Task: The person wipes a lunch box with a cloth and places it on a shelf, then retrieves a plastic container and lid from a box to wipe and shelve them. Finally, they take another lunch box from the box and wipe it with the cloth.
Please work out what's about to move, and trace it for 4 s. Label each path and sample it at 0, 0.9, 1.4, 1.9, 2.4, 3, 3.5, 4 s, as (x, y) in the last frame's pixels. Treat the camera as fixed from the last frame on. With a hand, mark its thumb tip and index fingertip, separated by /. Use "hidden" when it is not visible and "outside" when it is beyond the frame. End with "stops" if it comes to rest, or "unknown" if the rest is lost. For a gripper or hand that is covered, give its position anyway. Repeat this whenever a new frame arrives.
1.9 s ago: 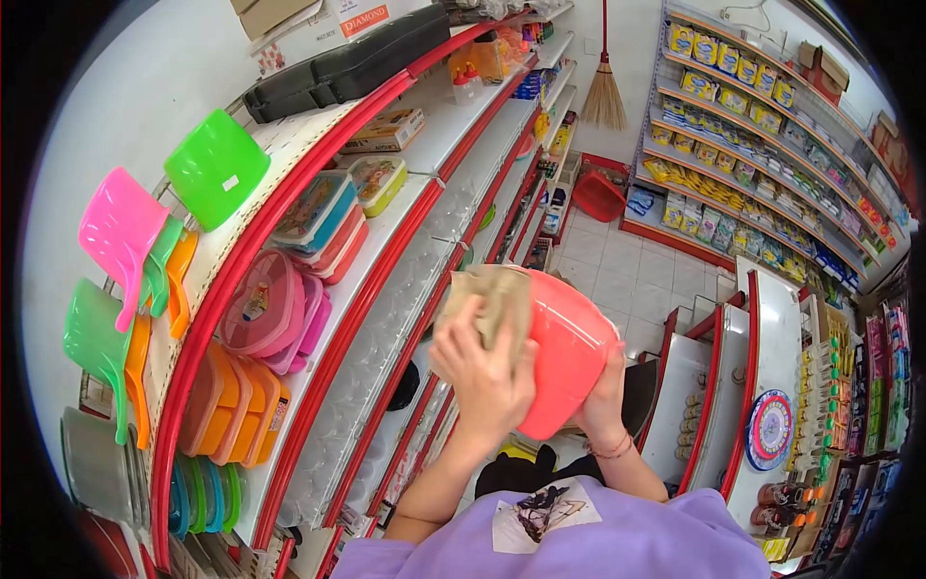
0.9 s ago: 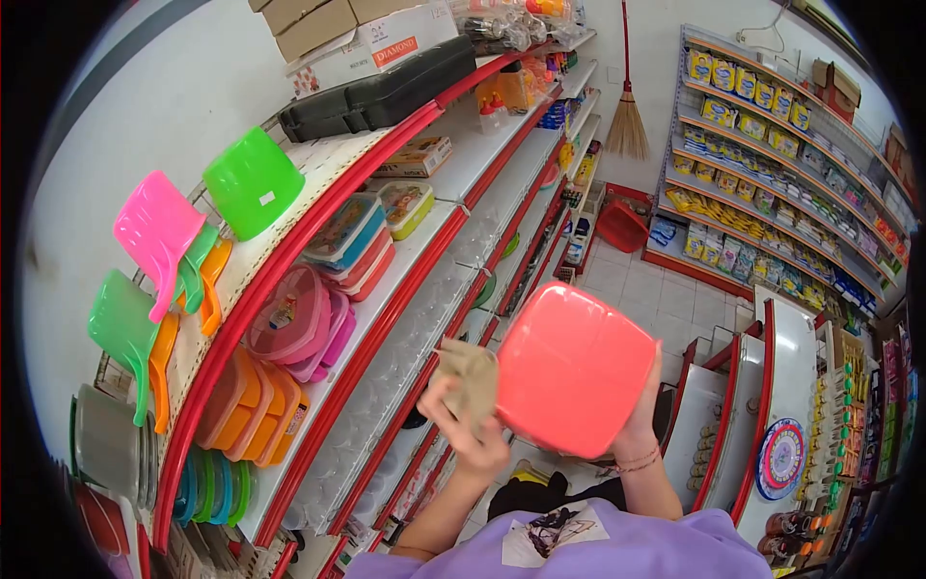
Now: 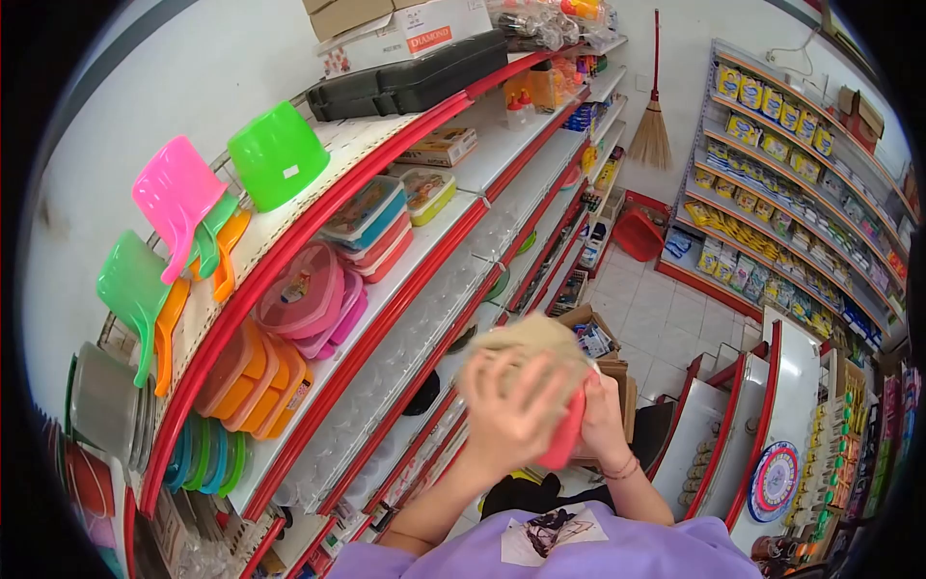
beige cloth: (530, 347) (429, 363) (395, 349) (374, 365) (402, 406) (399, 415) (407, 401) (410, 398)
coral lunch box with cartoon lid: (561, 420) (539, 376) (437, 391) (467, 290) (446, 175) (434, 184) (428, 186) (437, 183)
left hand: (555, 403)/(558, 371) (442, 391)/(440, 367) (371, 392)/(407, 365) (369, 355)/(362, 342) (400, 401)/(397, 389) (399, 415)/(397, 407) (407, 401)/(404, 392) (411, 401)/(408, 389)
right hand: (584, 373)/(557, 372) (622, 354)/(576, 341) (472, 424)/(461, 350) (503, 286)/(513, 260) (468, 153)/(469, 157) (443, 146)/(443, 157) (426, 158)/(434, 164) (443, 156)/(446, 163)

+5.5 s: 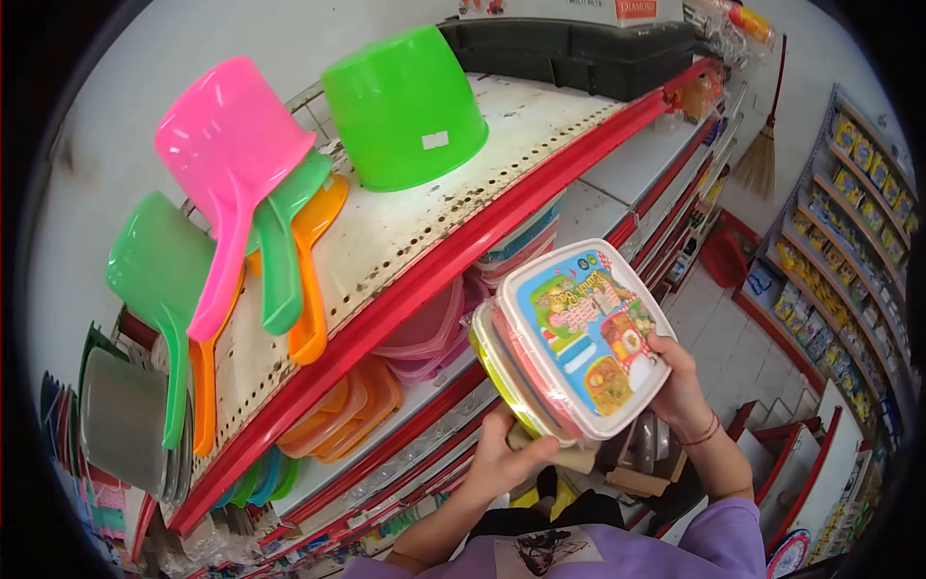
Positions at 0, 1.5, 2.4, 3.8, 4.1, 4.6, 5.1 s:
beige cloth: (567, 455) (430, 393) (482, 422) (528, 429) (576, 444) (630, 471) (654, 462)
coral lunch box with cartoon lid: (582, 340) (609, 304) (540, 216) (510, 195) stops
lime-green lunch box: (509, 379) (413, 326) (402, 301) stops
left hand: (555, 445)/(549, 398) (376, 362)/(406, 368) (452, 397)/(455, 387) (500, 389)/(528, 391) (580, 434)/(580, 423) (628, 478)/(625, 469) (649, 466)/(651, 458)
right hand: (649, 335)/(621, 318) (665, 316)/(646, 295) (588, 176)/(577, 169) (594, 219)/(617, 200) (756, 501)/(758, 491) outside (650, 544)/(646, 545)

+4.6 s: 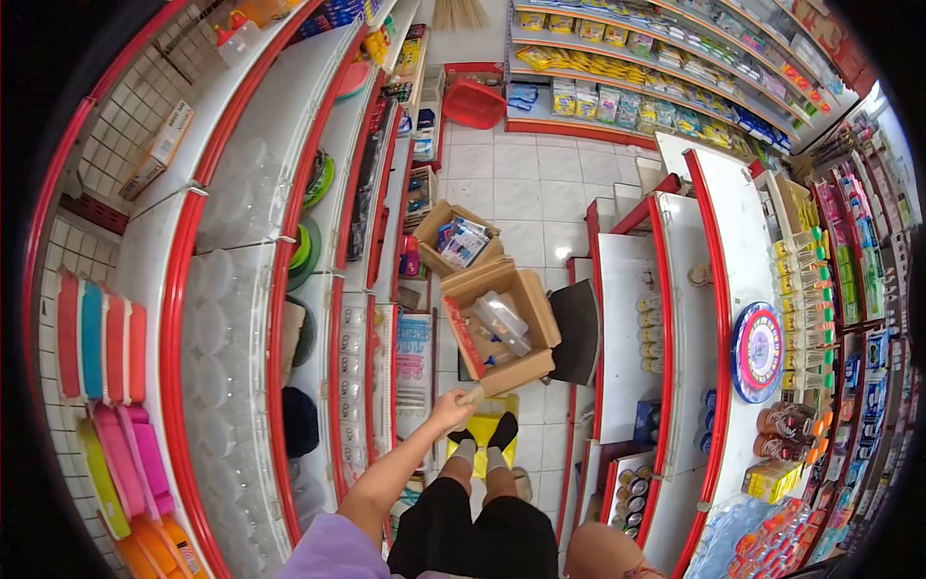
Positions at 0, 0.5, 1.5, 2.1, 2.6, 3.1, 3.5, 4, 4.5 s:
beige cloth: (472, 395) (508, 351) (509, 349) (491, 426) (425, 478) (342, 533) (312, 562) (268, 521) (329, 547)
clear lidded plastic container: (505, 314) (505, 314) (501, 316) (477, 357) (395, 427) (408, 476) (395, 474) (356, 567) (443, 562)
left hand: (474, 406)/(466, 397) (505, 361)/(503, 350) (520, 332)/(510, 318) (504, 415)/(503, 381) (434, 504)/(431, 465) (407, 560)/(431, 541) outside/(424, 577) (345, 578)/(330, 570) (363, 577)/(357, 570)
right hand: (620, 491)/(617, 487) (563, 450)/(563, 449) (546, 430)/(547, 429) (535, 511)/(541, 450) (534, 561)/(553, 510) (460, 486)/(462, 455) (464, 530)/(475, 471) outside/(490, 565) outside/(642, 535)

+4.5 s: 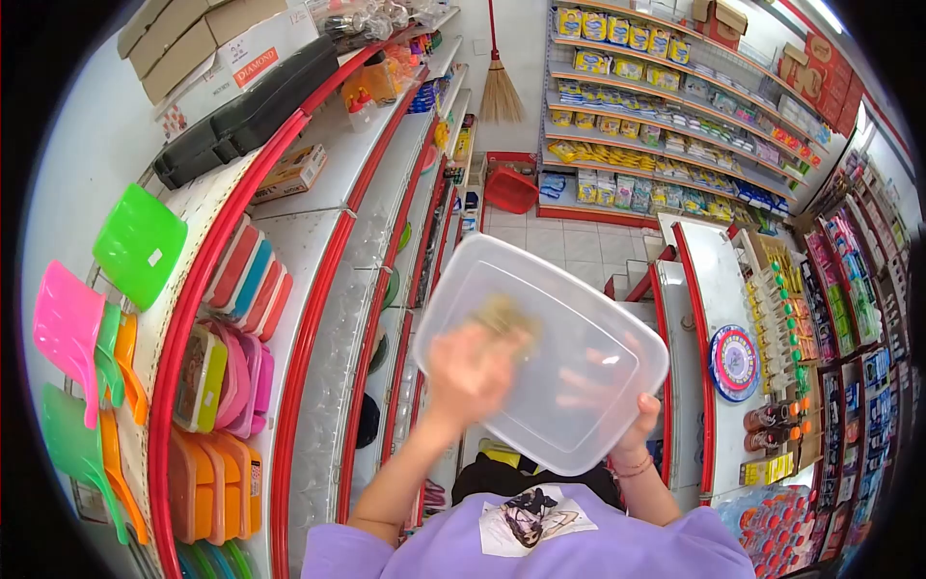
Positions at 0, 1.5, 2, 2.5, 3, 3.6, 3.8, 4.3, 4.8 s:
beige cloth: (502, 327) (529, 318) (506, 310) (437, 301) (379, 268) (416, 247) (413, 296) (528, 365) (535, 339)
clear lidded plastic container: (541, 353) (548, 336) (565, 315) (569, 313) (551, 356) (549, 310) (554, 276) (580, 249) (607, 255)
left hand: (504, 363)/(514, 334) (549, 348)/(555, 319) (523, 347)/(532, 316) (447, 327)/(446, 301) (367, 292)/(374, 247) (365, 313)/(398, 273) (434, 373)/(438, 316) (534, 416)/(527, 359) (569, 392)/(560, 360)
right hand: (643, 396)/(621, 338) (666, 370)/(632, 314) (683, 367)/(653, 301) (691, 364)/(658, 303) (701, 357)/(644, 306) (700, 344)/(647, 300) (691, 343)/(647, 290) (687, 337)/(652, 279) (653, 378)/(643, 286)

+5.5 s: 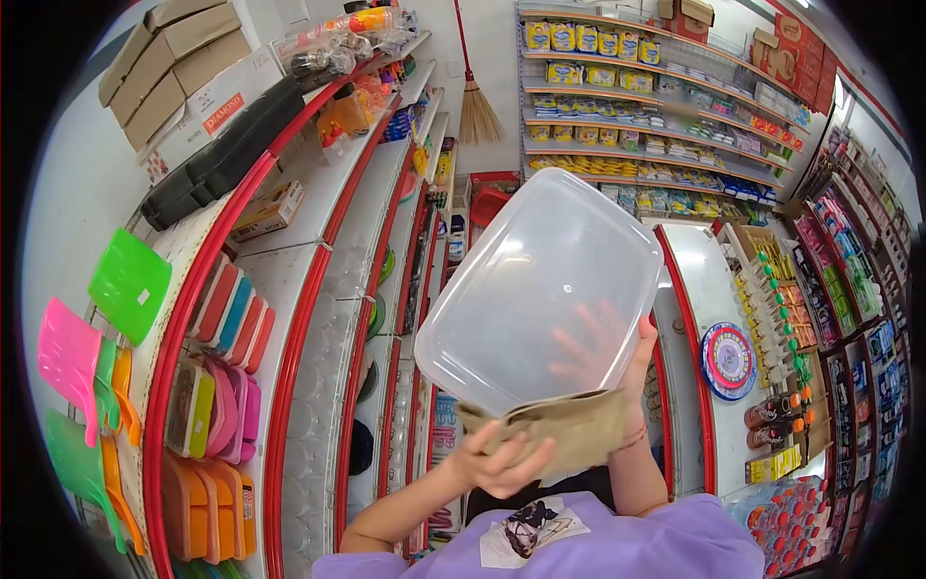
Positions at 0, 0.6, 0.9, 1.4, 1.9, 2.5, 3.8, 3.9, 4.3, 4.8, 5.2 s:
beige cloth: (557, 430) (421, 306) (451, 288) (481, 294) (525, 338) (539, 420) (439, 355) (430, 355) (426, 352) (465, 403) (370, 384)
clear lidded plastic container: (540, 294) (539, 345) (535, 351) (516, 356) (495, 361) (530, 307) (506, 408) (503, 411) (517, 362) (545, 287) (454, 391)
left hand: (531, 454)/(545, 445) (428, 344)/(420, 310) (500, 335)/(503, 294) (493, 333)/(482, 286) (524, 394)/(547, 352) (517, 453)/(557, 422) (436, 395)/(424, 350) (420, 392)/(409, 347) (432, 403)/(426, 366) (434, 400)/(453, 389) (361, 411)/(380, 363)
right hand: (650, 314)/(597, 301) (624, 371)/(585, 335) (606, 373)/(576, 339) (578, 390)/(558, 349) (565, 395)/(546, 362) (622, 348)/(587, 313) (561, 454)/(555, 414) (561, 449)/(555, 412) (601, 396)/(566, 359) (582, 389)/(578, 343) (533, 400)/(505, 388)

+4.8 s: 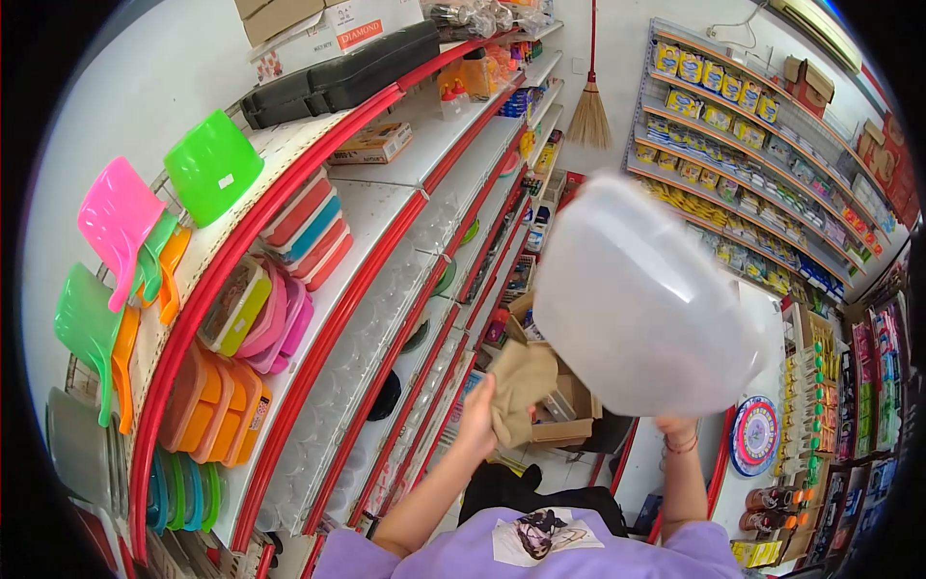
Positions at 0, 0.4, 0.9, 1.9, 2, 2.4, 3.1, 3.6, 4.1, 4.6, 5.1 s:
beige cloth: (521, 388) (445, 339) (414, 349) (421, 399) (420, 403) (422, 412) (449, 416) (523, 400) (514, 408) (496, 413) (490, 340)
clear lidded plastic container: (645, 301) (519, 372) (471, 286) (374, 196) (371, 195) (360, 191) (349, 183) stops
clear lidded plastic container: hidden hidden hidden (554, 387) (554, 387) (554, 387) (554, 387) (554, 387) (552, 389) (550, 370) (582, 345)
left hand: (493, 375)/(513, 370) (430, 362)/(458, 322) (435, 341)/(398, 313) (424, 404)/(423, 388) (424, 405)/(422, 390) (422, 412)/(422, 399) (447, 416)/(443, 401) (520, 404)/(521, 396) (513, 415)/(514, 406) (494, 413)/(492, 407) (480, 341)/(481, 333)
right hand: (644, 410)/(655, 365) (597, 405)/(581, 385) (539, 352)/(549, 327) (392, 189)/(421, 184) (382, 190)/(412, 182) (375, 184)/(400, 178) (481, 357)/(491, 349) (552, 417)/(564, 403) (555, 408)/(555, 390) (558, 392)/(564, 373) (625, 370)/(631, 345)

